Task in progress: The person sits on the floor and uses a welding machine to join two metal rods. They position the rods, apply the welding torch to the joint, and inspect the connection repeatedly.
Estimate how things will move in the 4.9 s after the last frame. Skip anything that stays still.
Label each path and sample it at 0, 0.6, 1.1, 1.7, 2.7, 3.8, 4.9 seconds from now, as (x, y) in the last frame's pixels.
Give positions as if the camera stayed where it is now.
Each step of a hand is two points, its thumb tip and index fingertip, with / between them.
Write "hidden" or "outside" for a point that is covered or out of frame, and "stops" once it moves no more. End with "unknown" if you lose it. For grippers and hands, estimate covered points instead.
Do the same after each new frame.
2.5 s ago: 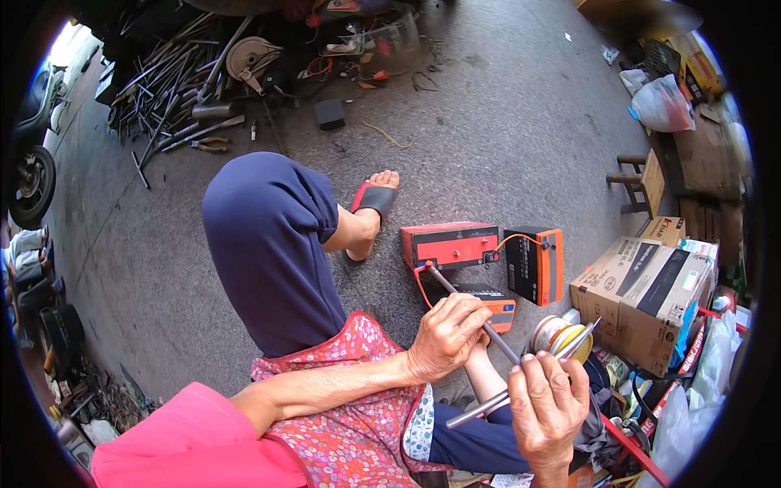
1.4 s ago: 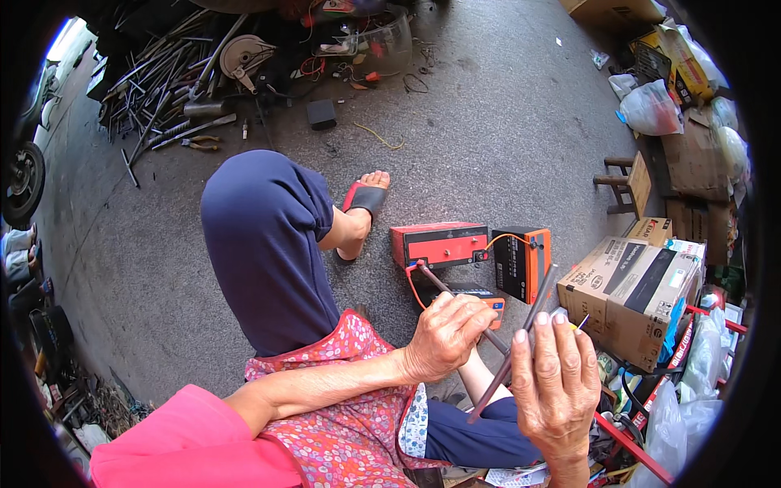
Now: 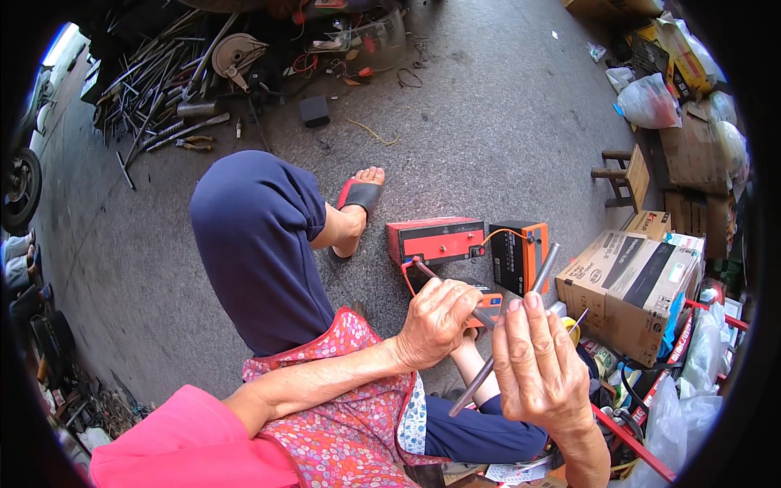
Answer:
metal T-handle socket wrench: (486, 321) (510, 353) (511, 375) (505, 371) stops
left hand: (474, 312)/(478, 294) (487, 336)/(499, 314) (485, 364)/(503, 344) (481, 364)/(496, 343) (485, 367)/(498, 352) stops
right hand: (508, 347)/(506, 321) (534, 392)/(540, 374) (536, 408)/(542, 395) (530, 401)/(537, 388) (556, 381)/(566, 382) (549, 387)/(550, 405) (556, 397)/(558, 376)

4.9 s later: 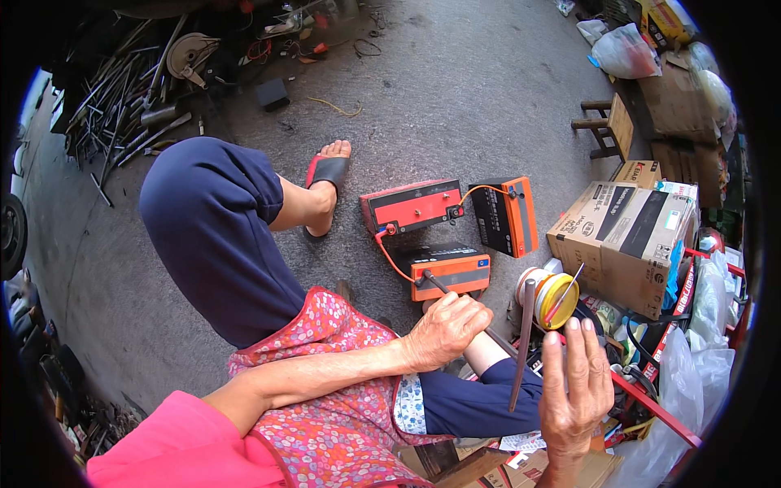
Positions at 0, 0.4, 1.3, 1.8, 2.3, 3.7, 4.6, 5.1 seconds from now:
metal T-handle socket wrench: (498, 339) (493, 332) (538, 286) (558, 237) (543, 223) (545, 256) (513, 227) (519, 224)
left hand: (477, 331)/(485, 318) (475, 326)/(482, 311) (499, 282)/(495, 269) (521, 239)/(517, 227) (506, 230)/(500, 222) (515, 253)/(527, 247) (517, 250)/(526, 243) (523, 235)/(514, 224)
right hand: (556, 362)/(555, 338) (517, 362)/(510, 340) (579, 326)/(579, 297) (605, 261)/(607, 249) (580, 240)/(580, 229) (591, 231)/(558, 258) (635, 265)/(629, 268) (540, 278)/(549, 281)

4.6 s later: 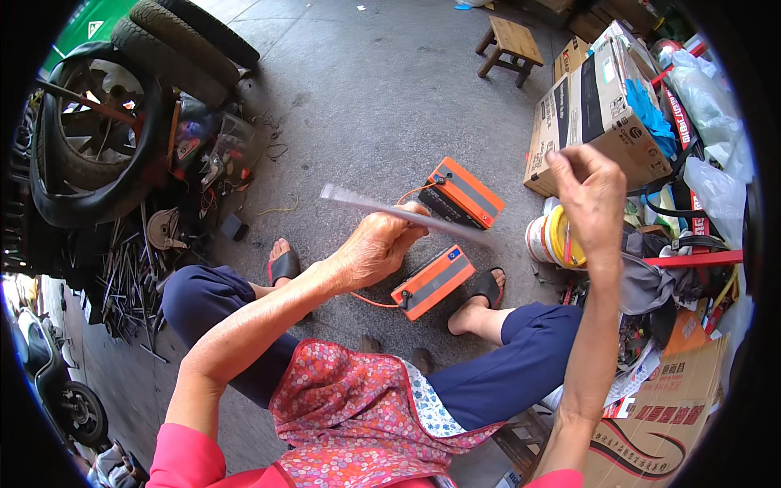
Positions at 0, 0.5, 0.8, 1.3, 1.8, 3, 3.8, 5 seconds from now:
metal T-handle socket wrench: (405, 217) (415, 210) (416, 195) (401, 207) (393, 204) (401, 196) (384, 171) (434, 151)
left hand: (423, 232)/(429, 220) (426, 215)/(410, 213) (443, 204)/(432, 201) (408, 217)/(414, 211) (420, 198)/(419, 193) (421, 205)/(426, 198) (395, 183)/(393, 178) (424, 170)/(433, 152)
right hand: (553, 151)/(561, 158) (502, 234)/(517, 230) (417, 239)/(421, 234) (393, 240)/(396, 229) (392, 237)/(395, 229) (392, 235)/(396, 231) (395, 235)/(397, 232) (528, 190)/(522, 190)

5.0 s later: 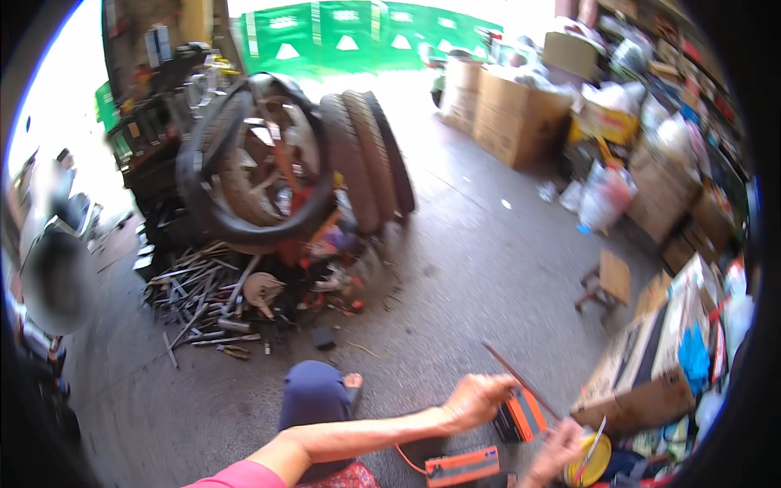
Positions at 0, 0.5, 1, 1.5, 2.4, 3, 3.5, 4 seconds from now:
metal T-handle socket wrench: (519, 381) (460, 393) (556, 385) (553, 399) (553, 400) (578, 364) (548, 370) (516, 375)
left hand: (508, 392)/(519, 383) (506, 402)/(514, 386) (483, 443)/(501, 427) (478, 451)/(487, 442) (474, 454)/(483, 446) (483, 440)/(484, 437) (491, 408)/(493, 400) (497, 393)/(499, 372)
right hand: (568, 423)/(563, 422) (525, 430)/(526, 424) (584, 384)/(581, 385) (584, 394)/(580, 399) (582, 397)/(578, 401) (568, 388)/(569, 395) (551, 358)/(552, 360) (534, 364)/(540, 361)

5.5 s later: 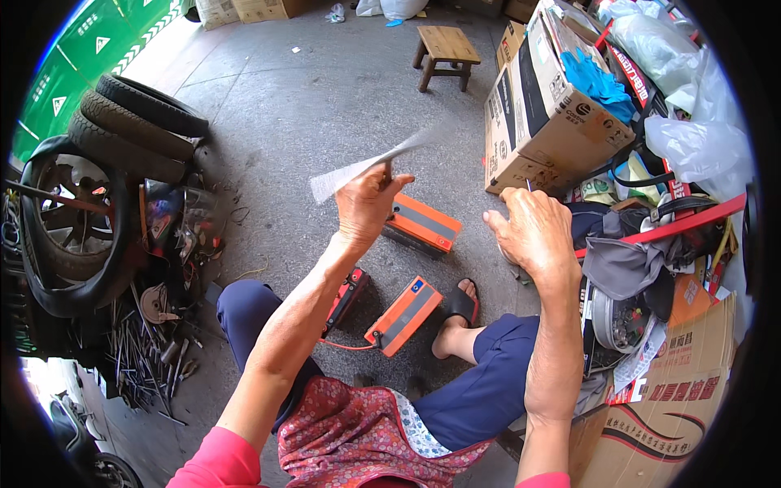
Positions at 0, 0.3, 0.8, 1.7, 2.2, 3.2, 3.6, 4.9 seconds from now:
metal T-handle socket wrench: (384, 171) (379, 180) (386, 175) (402, 166) (369, 171) (350, 181) (331, 178) (323, 277)
short orange battery jumper wire: (368, 236) (368, 236) (368, 236) (368, 236) (368, 236) (368, 236) (368, 236) (399, 303)
left hand: (410, 180)/(394, 175) (413, 176)/(404, 190) (401, 184)/(395, 182) (406, 184)/(402, 176) (393, 177)/(392, 180) (372, 156)/(368, 197) (348, 150)/(352, 186) (331, 261)/(350, 302)
right hand: (489, 219)/(506, 204) (479, 218)/(498, 205) (473, 219)/(492, 207) (479, 224)/(496, 216) (466, 228)/(483, 218) (406, 227)/(401, 217) (396, 218)/(396, 212) (430, 286)/(428, 278)

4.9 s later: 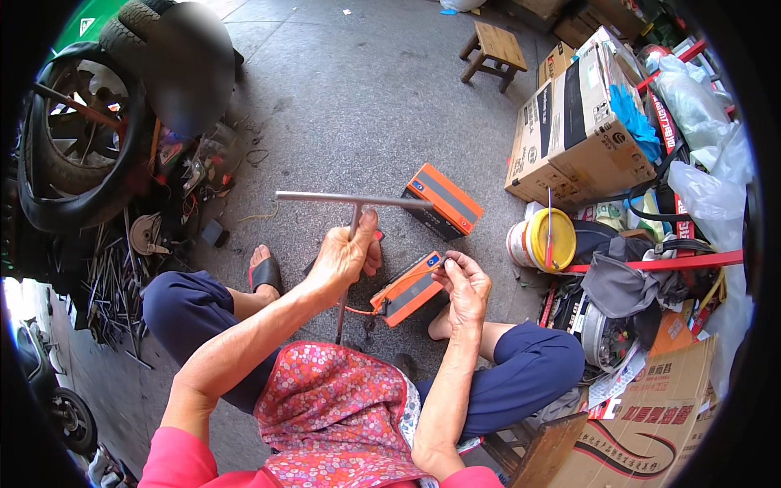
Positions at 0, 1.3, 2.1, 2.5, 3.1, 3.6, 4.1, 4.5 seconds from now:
metal T-handle socket wrench: (355, 226) (406, 244) (404, 250) (407, 250) (402, 252) (403, 251) (408, 256) (415, 254)
short orange battery jumper wire: (409, 273) (443, 235) (441, 238) (443, 239) (439, 239) (443, 237) (452, 235) (450, 239)
left hand: (371, 209)/(374, 258) (425, 258)/(422, 256) (416, 264)/(415, 260) (416, 265)/(414, 259) (414, 266)/(412, 261) (414, 265)/(410, 261) (411, 265)/(410, 263) (423, 268)/(428, 265)
right hand: (449, 260)/(448, 253) (471, 220)/(472, 214) (467, 222)/(470, 222) (468, 223)/(473, 224) (466, 217)/(471, 228) (443, 259)/(445, 273) (398, 244)/(405, 249) (356, 252)/(358, 253)

